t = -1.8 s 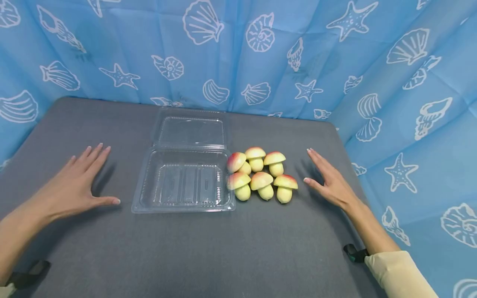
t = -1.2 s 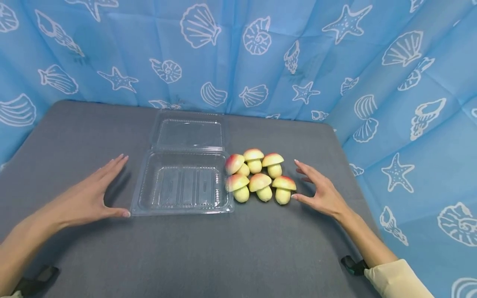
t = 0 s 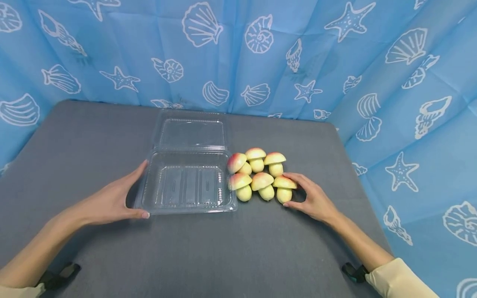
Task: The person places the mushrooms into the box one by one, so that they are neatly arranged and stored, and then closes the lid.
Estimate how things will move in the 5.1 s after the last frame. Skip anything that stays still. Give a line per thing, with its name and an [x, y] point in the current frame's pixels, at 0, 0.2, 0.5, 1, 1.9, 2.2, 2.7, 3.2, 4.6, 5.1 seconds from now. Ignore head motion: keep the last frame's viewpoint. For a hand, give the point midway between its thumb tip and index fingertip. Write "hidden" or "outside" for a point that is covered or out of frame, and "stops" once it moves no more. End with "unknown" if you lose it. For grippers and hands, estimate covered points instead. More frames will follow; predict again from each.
yellow mushroom with red-tinged cap: [285, 189] [285, 187] [287, 186] [290, 172] [270, 157] [260, 156] [242, 152] [226, 154] [185, 167] [176, 171]
left hand: [153, 187] [154, 186] [156, 185] [158, 184] [160, 185] stops
right hand: [288, 190] [288, 189] [291, 187] [295, 173] [275, 158] [265, 155] [246, 152] [232, 154] [190, 166] [181, 171]

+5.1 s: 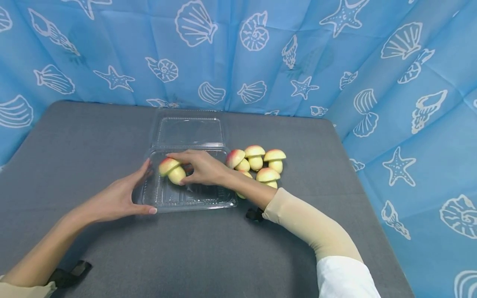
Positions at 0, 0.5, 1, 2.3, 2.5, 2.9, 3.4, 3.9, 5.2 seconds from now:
right hand: [177, 170] [174, 167] [179, 166] [218, 153] [226, 150] [241, 147] [256, 144] [270, 144] [284, 157]

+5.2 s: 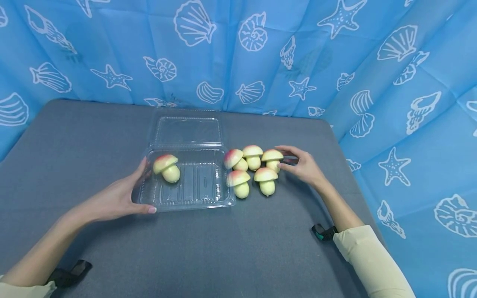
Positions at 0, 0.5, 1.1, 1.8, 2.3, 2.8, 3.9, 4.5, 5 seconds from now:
yellow mushroom with red-tinged cap: [273, 160] [273, 158] [274, 156] [277, 147] [268, 145] [251, 142] [217, 151] [201, 158] [195, 162]
right hand: [282, 157] [280, 158] [280, 156] [284, 145] [274, 143] [259, 142] [222, 150] [206, 157] [200, 161]

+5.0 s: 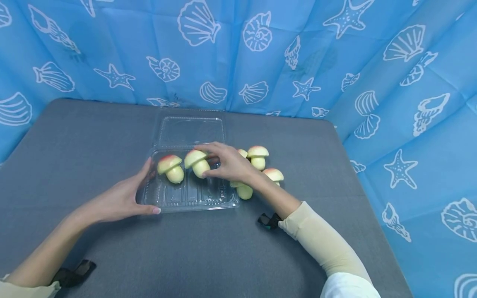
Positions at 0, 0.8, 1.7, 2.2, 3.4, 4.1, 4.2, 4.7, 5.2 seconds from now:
right hand: [203, 162] [198, 167] [207, 158] [220, 154] [265, 155] [278, 168] [279, 170] [276, 180] [274, 182]

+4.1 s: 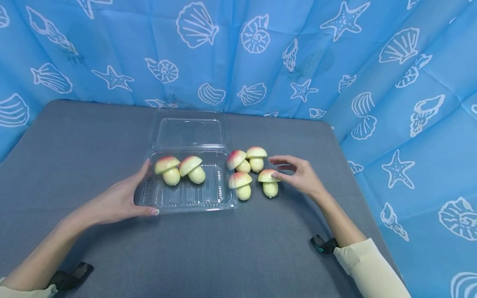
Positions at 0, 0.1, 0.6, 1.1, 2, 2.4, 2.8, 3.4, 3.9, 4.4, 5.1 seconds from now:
yellow mushroom with red-tinged cap: [270, 183] [270, 183] [269, 183] [269, 184] [271, 175] [268, 168] [259, 161] [240, 156] [225, 160] [219, 162] [215, 167]
right hand: [276, 168] [277, 171] [275, 180] [273, 183] [275, 174] [272, 167] [263, 160] [243, 156] [230, 160] [224, 162] [220, 166]

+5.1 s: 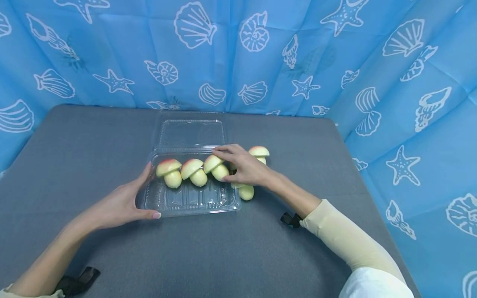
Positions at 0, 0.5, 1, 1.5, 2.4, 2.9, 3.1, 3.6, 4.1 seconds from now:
right hand: [221, 166] [220, 168] [224, 164] [235, 158] [259, 157] [262, 158] [262, 158] [261, 156] [265, 151]

